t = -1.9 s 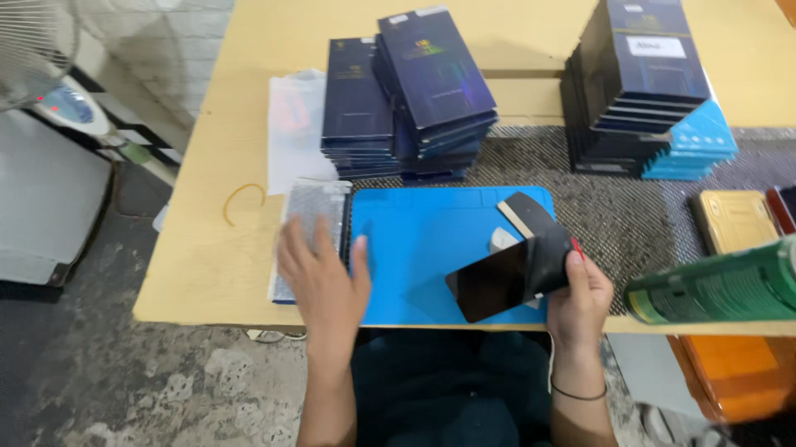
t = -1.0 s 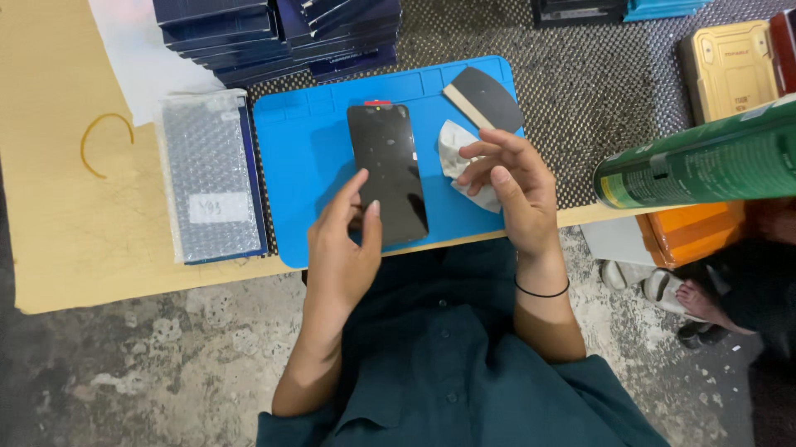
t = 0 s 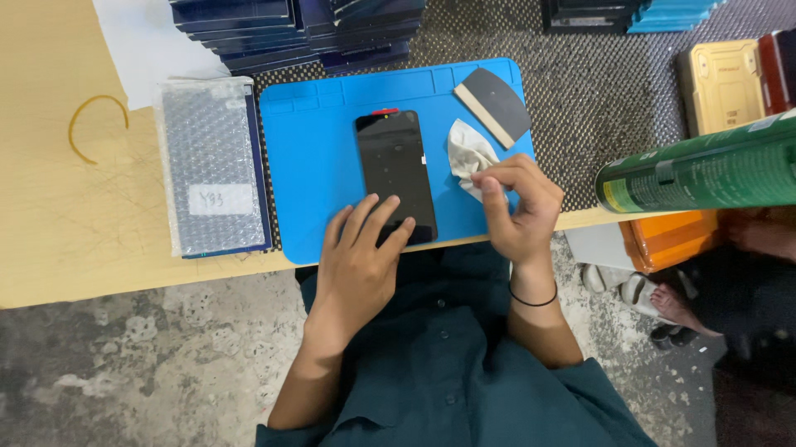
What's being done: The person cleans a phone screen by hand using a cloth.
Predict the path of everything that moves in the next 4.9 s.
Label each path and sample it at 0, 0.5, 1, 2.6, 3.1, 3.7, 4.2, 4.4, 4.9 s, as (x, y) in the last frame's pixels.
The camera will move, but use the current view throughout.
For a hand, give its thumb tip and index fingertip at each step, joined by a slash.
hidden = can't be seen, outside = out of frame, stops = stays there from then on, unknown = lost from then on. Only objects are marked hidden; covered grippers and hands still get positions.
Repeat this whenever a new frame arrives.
clear protective film with red tab: (396, 176) (392, 172) (393, 179) (474, 233) (368, 299) (362, 299) (369, 292) (379, 310) (444, 266)
left hand: (401, 241)/(412, 225) (436, 255)/(435, 235) (452, 264)/(437, 237) (429, 258)/(426, 245) (423, 261)/(422, 265) (423, 261)/(410, 264) (419, 263)/(413, 259) (423, 262)/(409, 255) (428, 264)/(416, 248)
right hand: (485, 174)/(470, 178) (402, 131)/(396, 106) (389, 125)/(394, 133) (528, 226)/(528, 220) (352, 363)/(342, 356) (331, 356)/(330, 358) (340, 361)/(338, 358) (377, 387)/(367, 383) (454, 296)/(466, 277)

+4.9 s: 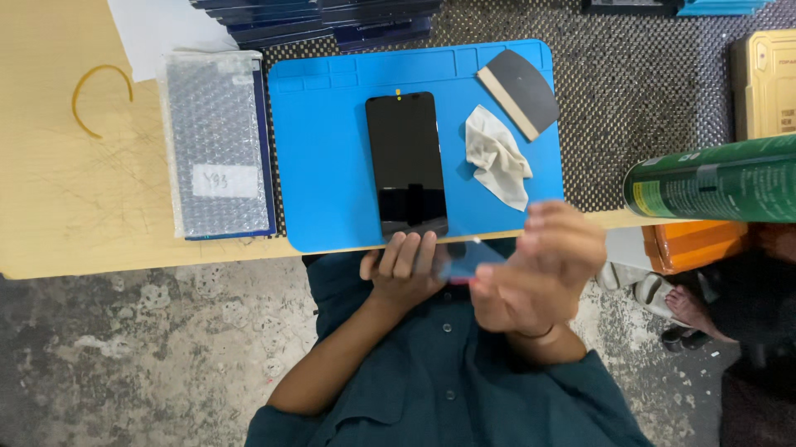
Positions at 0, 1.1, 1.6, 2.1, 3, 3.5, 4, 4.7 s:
clear protective film with red tab: (463, 258) (455, 197) (428, 197) (435, 191) (409, 173) stops
black squeegee with felt edge: (519, 93) (519, 93) (519, 93) (519, 93) (468, 181) (447, 231) stops
left hand: (443, 252)/(431, 235) (445, 261)/(428, 234) (445, 261)/(428, 234) (445, 259)/(427, 234) (380, 148)/(375, 121) (400, 98)/(391, 103) (385, 103)/(405, 73) (389, 96)/(412, 53)
right hand: (472, 292)/(486, 272) (521, 149)/(513, 147) (466, 160)/(463, 152) (496, 70)/(500, 75) (520, 171)/(496, 181) (475, 225)/(455, 233) (470, 220)/(444, 229) (476, 219)/(446, 237)

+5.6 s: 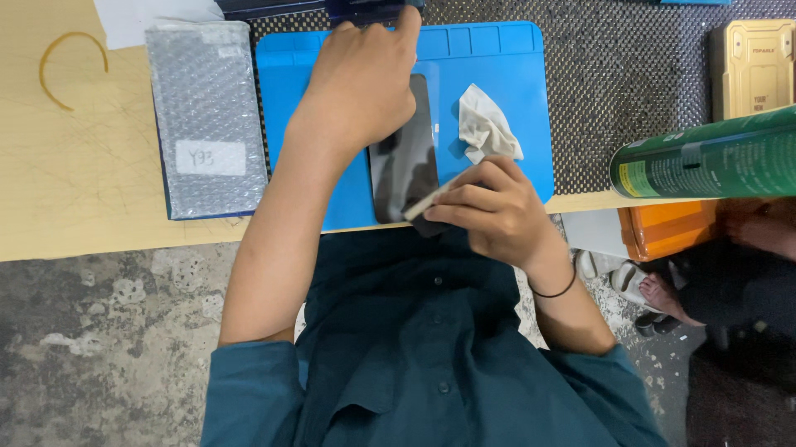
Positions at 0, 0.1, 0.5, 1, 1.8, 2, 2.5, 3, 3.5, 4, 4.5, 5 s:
clear protective film with red tab: (405, 149) (404, 146) (404, 148) (404, 148) (405, 149) (404, 146) (408, 138) (409, 129) (397, 146) stops
black squeegee with felt edge: (435, 209) (429, 203) (416, 209) (400, 211) (397, 214) (392, 198) (385, 163) (382, 152) (388, 196) (385, 124) (399, 127) (398, 136)
bubble wrap sleeve: (206, 119) (206, 119) (206, 119) (206, 119) (206, 119) (206, 119) (206, 119) (206, 119) (206, 119) (266, 107) (279, 94) (267, 93)
left hand: (388, 67)/(410, 19) (386, 68)/(410, 23) (381, 66)/(410, 8) (379, 67)/(412, 9) (379, 71)/(413, 11) (381, 69)/(415, 14) (391, 62)/(410, 30) (376, 64)/(406, 30) (337, 99)/(363, 87) (326, 122)/(327, 105) (397, 60)/(385, 74) (395, 73)/(379, 80)
right hand: (462, 194)/(429, 210) (454, 193)/(423, 207) (441, 199)/(411, 212) (417, 207)/(393, 215) (417, 214)/(394, 213) (415, 196)/(389, 198) (418, 162)/(385, 161) (426, 154)/(382, 149) (416, 207)/(394, 199) (431, 118)/(403, 126) (423, 122)/(409, 123) (431, 137)/(408, 136)

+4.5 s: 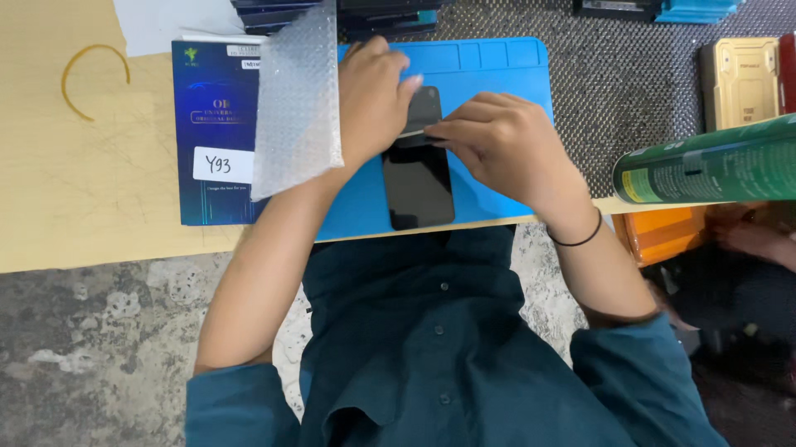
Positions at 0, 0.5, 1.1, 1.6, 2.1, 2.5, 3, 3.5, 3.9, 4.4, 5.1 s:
phone screen panel: (415, 159) (415, 159) (415, 159) (415, 159) (415, 159) (415, 159) (415, 159) (415, 159) (427, 145) (367, 140) (429, 110)
clear protective film with red tab: (415, 159) (419, 158) (417, 160) (420, 152) (420, 152) (420, 152) (420, 152) (420, 152) (431, 145) hidden hidden
black squeegee with felt edge: (423, 137) (419, 146) (417, 137) (410, 102) (492, 73) (424, 156) (416, 204) (560, 102) (562, 114) (574, 114) (566, 119)
bubble wrap sleeve: (298, 106) (286, 105) (282, 114) (272, 109) (249, 174) (253, 117) (243, 132) stops
left hand: (415, 74)/(402, 87) (411, 87)/(397, 93) (417, 80)/(400, 79) (391, 38)/(387, 53) (349, 0)/(373, 36) (110, 16)/(164, 46) (352, 75)/(323, 127) (454, 172)/(404, 132) (457, 186)/(421, 129) (340, 170)/(359, 155) (395, 162)/(408, 120)
right hand: (443, 132)/(430, 133) (450, 146)/(429, 146) (442, 134)/(418, 140) (448, 104)/(408, 101) (505, 82)/(496, 44) (402, 167)/(419, 129) (401, 214)/(397, 184) (552, 106)/(584, 65) (554, 110)/(586, 77) (578, 107)/(595, 83) (454, 186)/(456, 140)

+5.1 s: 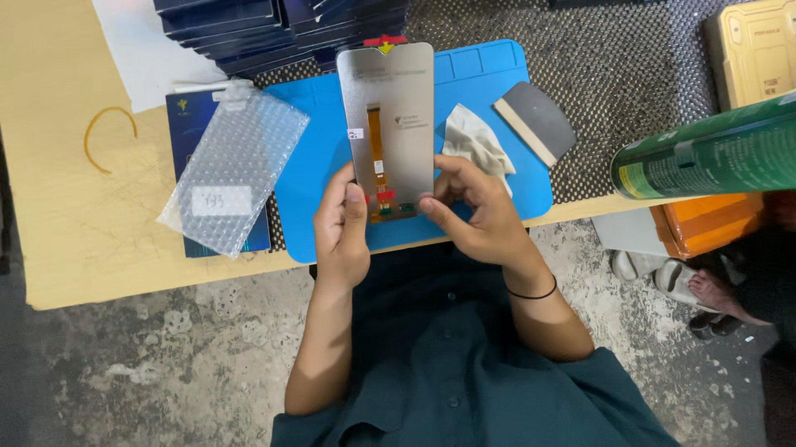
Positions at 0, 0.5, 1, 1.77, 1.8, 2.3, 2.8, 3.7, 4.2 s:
phone screen panel: (389, 132) (367, 148) (383, 133) (397, 124) (397, 124) (387, 128) (401, 121) (411, 114) (410, 115)
left hand: (354, 188)/(366, 145) (368, 187)/(363, 164) (383, 202)/(364, 177) (380, 184)/(401, 182) (382, 184)/(401, 183) (391, 204)/(403, 216) (417, 246)/(399, 240) (431, 218)/(431, 210) (398, 220)/(430, 218)
right hand: (426, 202)/(423, 157) (419, 206)/(410, 175) (427, 203)/(420, 167) (437, 192)/(431, 157) (436, 192)/(431, 156) (436, 192)/(429, 157) (444, 187)/(438, 151) (449, 187)/(444, 145) (450, 191)/(447, 146)

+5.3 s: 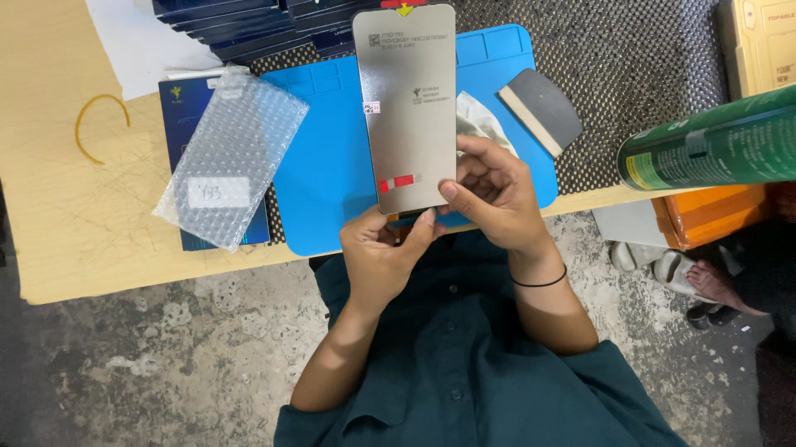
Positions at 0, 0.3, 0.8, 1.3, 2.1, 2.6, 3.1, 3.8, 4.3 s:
phone screen panel: (408, 109) (399, 107) (415, 104) (414, 114) (409, 119) (407, 120) (405, 115) (388, 126) (387, 154)
left hand: (435, 215)/(431, 200) (433, 213)/(432, 206) (412, 256)/(420, 231) (427, 305)/(419, 281) (461, 335)/(452, 320) (460, 336)/(448, 314) (445, 338)/(439, 315) (355, 183)/(349, 138) (372, 171)/(365, 147)
right hand: (443, 187)/(443, 141) (442, 188)/(441, 139) (454, 175)/(453, 132) (451, 173)/(450, 131) (448, 175)/(446, 130) (445, 177)/(445, 133) (444, 178)/(443, 135) (429, 195)/(429, 152) (422, 178)/(427, 140)

